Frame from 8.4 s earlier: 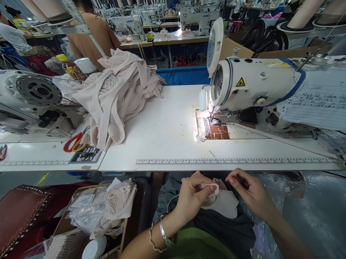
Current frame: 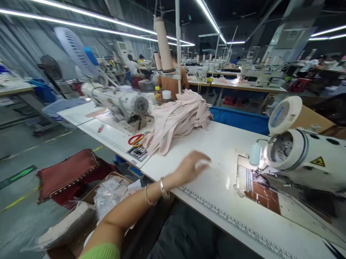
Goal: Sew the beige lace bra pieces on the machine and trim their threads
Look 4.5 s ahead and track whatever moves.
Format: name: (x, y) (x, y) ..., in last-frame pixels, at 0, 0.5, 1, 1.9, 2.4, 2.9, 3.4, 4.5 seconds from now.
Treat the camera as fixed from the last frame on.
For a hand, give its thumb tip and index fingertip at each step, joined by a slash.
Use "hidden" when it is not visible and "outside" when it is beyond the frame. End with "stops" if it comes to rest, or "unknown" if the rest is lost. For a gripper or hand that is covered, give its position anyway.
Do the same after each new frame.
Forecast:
beige lace bra: (170, 112) (172, 103) (244, 204) (236, 203) (236, 206) (227, 200) (236, 198) (262, 209)
left hand: (204, 165)/(208, 163) (165, 93)/(166, 92) (236, 175)/(253, 170) (230, 202)/(211, 209) (220, 188)/(223, 198) (219, 174)/(209, 189) (216, 154)/(215, 151) (255, 216)/(261, 207)

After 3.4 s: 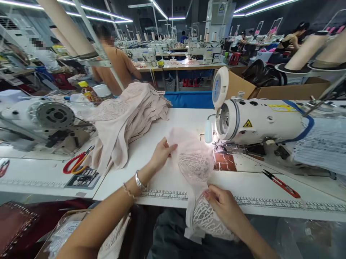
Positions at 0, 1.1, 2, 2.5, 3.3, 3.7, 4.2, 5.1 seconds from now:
beige lace bra: (199, 183) (223, 178) (227, 182) (227, 178) (223, 180) (222, 181) (221, 180) (219, 174)
left hand: (177, 145)/(177, 140) (221, 184)/(224, 173) (219, 182)/(224, 175) (221, 184)/(227, 174) (221, 175)/(217, 159) (221, 175)/(217, 159) (220, 173)/(216, 156) (211, 165)/(214, 166)
right hand: (205, 191)/(216, 202) (221, 157)/(218, 158) (221, 155)/(219, 159) (227, 161)/(229, 168) (221, 157)/(221, 160) (222, 162)/(216, 156) (220, 160)/(215, 154) (221, 157)/(215, 154)

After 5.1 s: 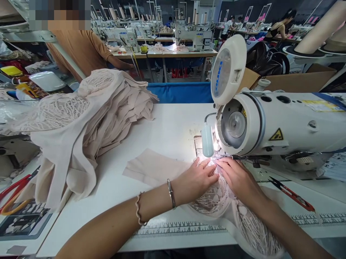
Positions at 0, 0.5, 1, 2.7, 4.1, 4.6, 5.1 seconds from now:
beige lace bra: (224, 198) (220, 194) (223, 189) (220, 183) (219, 175) (217, 170) (216, 170)
left hand: (211, 179)/(214, 178) (216, 183)/(207, 178) (219, 185)/(216, 183) (221, 185)/(213, 171) (219, 181)/(211, 166) (206, 167)/(211, 166) (198, 160)/(204, 164)
right hand: (222, 167)/(214, 162) (223, 177)/(222, 176) (231, 175)/(223, 167) (230, 175)/(230, 170) (230, 168)/(217, 163) (234, 169)/(218, 163) (231, 166)/(225, 167)

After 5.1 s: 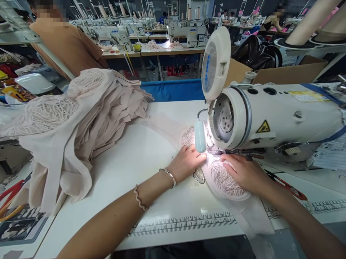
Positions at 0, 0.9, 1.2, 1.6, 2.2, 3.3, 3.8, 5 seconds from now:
beige lace bra: (212, 165) (217, 172) (214, 172) (205, 171) (203, 176) (196, 159) (200, 171) (199, 169)
left hand: (193, 156)/(200, 160) (209, 175)/(211, 160) (203, 169)/(209, 158) (196, 159)/(206, 156) (211, 170)/(207, 173) (196, 191)/(187, 180) (200, 159)/(196, 165) (205, 163)/(205, 165)
right hand: (226, 161)/(221, 162) (228, 162)/(212, 158) (227, 162)/(212, 157) (222, 162)/(213, 157) (229, 164)/(217, 169) (213, 180)/(217, 184) (223, 165)/(221, 170) (223, 165)/(211, 166)

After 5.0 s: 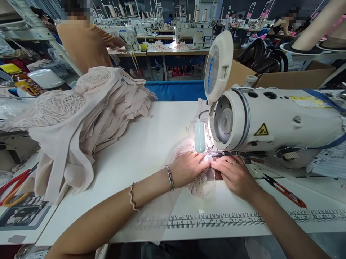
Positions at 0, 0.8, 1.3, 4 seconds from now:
beige lace bra: (197, 169) (197, 162) (189, 150) (177, 145)
left hand: (204, 164)/(204, 165) (206, 168)/(200, 163) (204, 164)/(200, 164) (187, 140)/(185, 130)

